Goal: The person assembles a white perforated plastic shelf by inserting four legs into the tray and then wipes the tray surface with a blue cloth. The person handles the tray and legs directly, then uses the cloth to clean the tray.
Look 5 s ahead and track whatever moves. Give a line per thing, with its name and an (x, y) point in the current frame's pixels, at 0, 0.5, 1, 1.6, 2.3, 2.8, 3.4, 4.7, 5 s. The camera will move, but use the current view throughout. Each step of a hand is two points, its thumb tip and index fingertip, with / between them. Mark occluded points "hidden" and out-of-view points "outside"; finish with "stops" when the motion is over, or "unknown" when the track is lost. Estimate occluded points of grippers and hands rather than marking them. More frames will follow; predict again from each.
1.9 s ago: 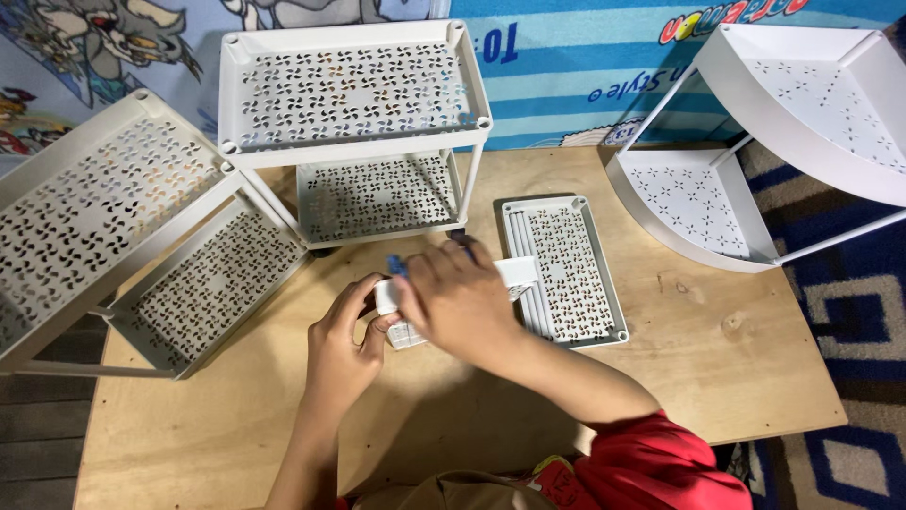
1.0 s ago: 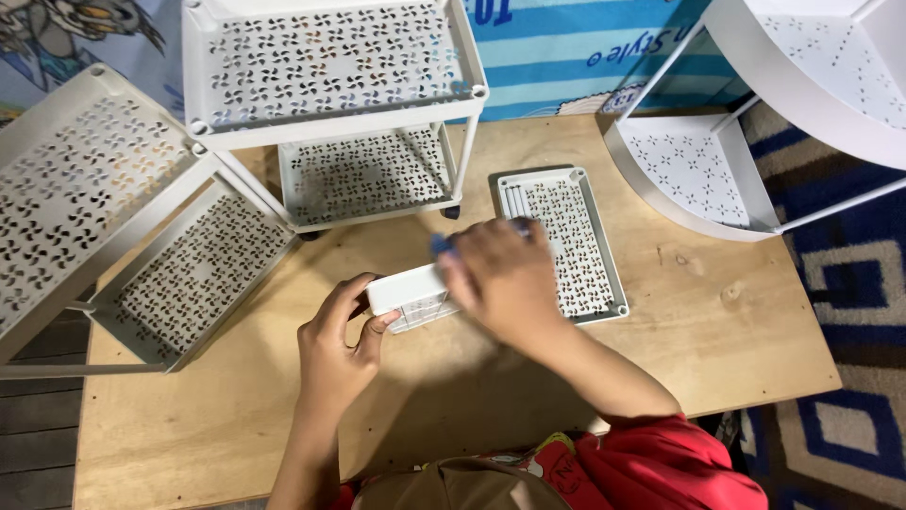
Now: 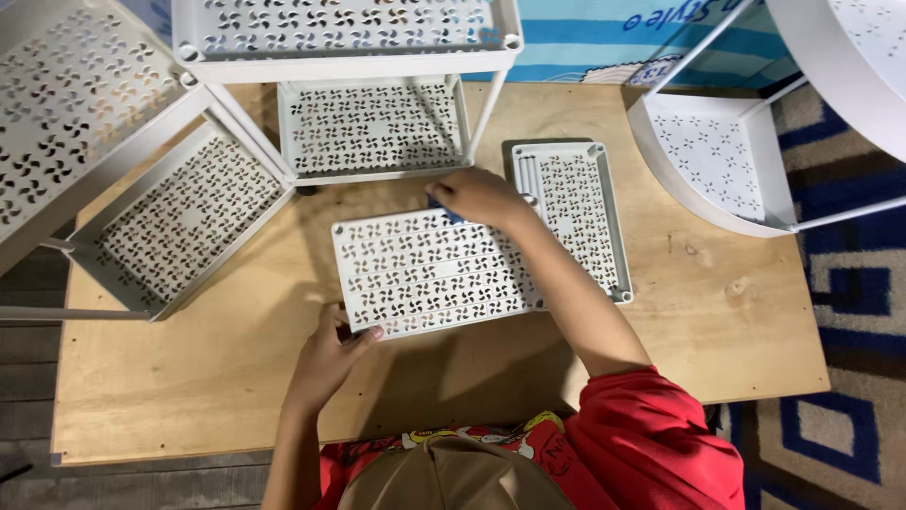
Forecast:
blue cloth: (447, 210) (439, 214) (422, 231) (423, 242) (373, 234) (376, 306) (398, 242) (436, 279) (444, 275)
left hand: (377, 328)/(355, 313) (371, 314)/(348, 301) (381, 316)/(347, 284) (392, 316)/(348, 261) (398, 329)/(347, 265) (392, 321)/(346, 261) (408, 335)/(359, 256) (431, 331)/(389, 253) (430, 331)/(391, 250)
right hand: (430, 190)/(451, 211) (428, 200)/(441, 212) (415, 221)/(422, 215) (428, 270)/(421, 238) (389, 267)/(360, 236) (407, 326)/(371, 315) (411, 266)/(382, 241) (442, 318)/(425, 284) (449, 304)/(433, 281)

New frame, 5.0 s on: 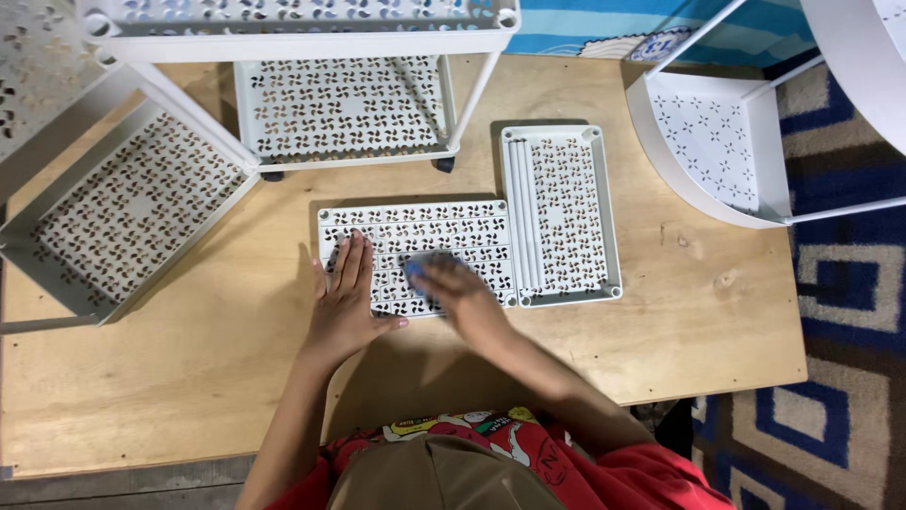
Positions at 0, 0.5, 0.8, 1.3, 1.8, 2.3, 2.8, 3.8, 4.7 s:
blue cloth: (422, 269) (442, 244) (446, 292) (469, 221) (473, 296) (487, 217) (479, 297) (497, 245) (486, 247)
left hand: (407, 328)/(364, 241) (436, 326)/(403, 240) (434, 326)/(405, 239) (440, 326)/(404, 239) (438, 323)/(404, 240) (443, 322)/(402, 238) (438, 320)/(404, 237) (326, 285)/(312, 238) (321, 271)/(308, 240)
right hand: (427, 300)/(410, 276) (453, 263)/(425, 245) (455, 325)/(432, 301) (478, 251)/(455, 221) (471, 320)/(459, 301) (498, 251)/(474, 220) (475, 305)/(467, 294) (483, 265)/(498, 199) (473, 260)/(504, 204)

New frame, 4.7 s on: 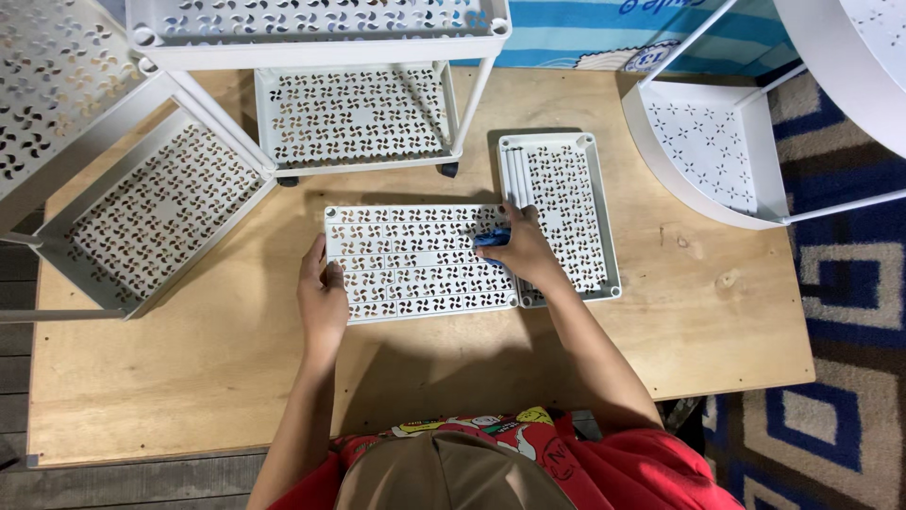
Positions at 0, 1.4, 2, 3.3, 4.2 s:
white perforated rectangular tray: (422, 261) (416, 234) (416, 255) (409, 260) (409, 260)
blue cloth: (491, 245) (543, 252) (519, 290) (548, 269) (538, 256)
left hand: (334, 266)/(323, 237) (305, 253)/(299, 216) (318, 291)/(294, 258) (353, 267)/(341, 238) (518, 238)/(519, 212)
right hand: (478, 257)/(508, 204) (527, 255)/(533, 220) (513, 295)/(504, 268) (534, 257)/(547, 238) (532, 250)/(542, 221)

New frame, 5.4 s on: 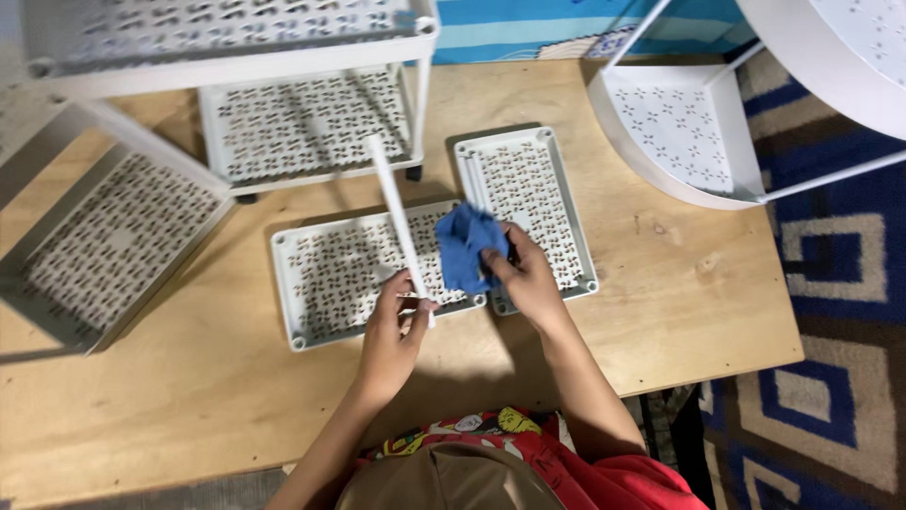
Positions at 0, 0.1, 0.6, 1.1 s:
blue cloth: (469, 248) (455, 242) (403, 276) (411, 280)
left hand: (428, 306)/(414, 273) (426, 308)/(413, 276) (412, 306)/(397, 285) (413, 311)/(389, 296)
right hand: (483, 255)/(479, 231) (471, 248)/(465, 228) (413, 285)/(409, 259) (411, 270)/(402, 260)

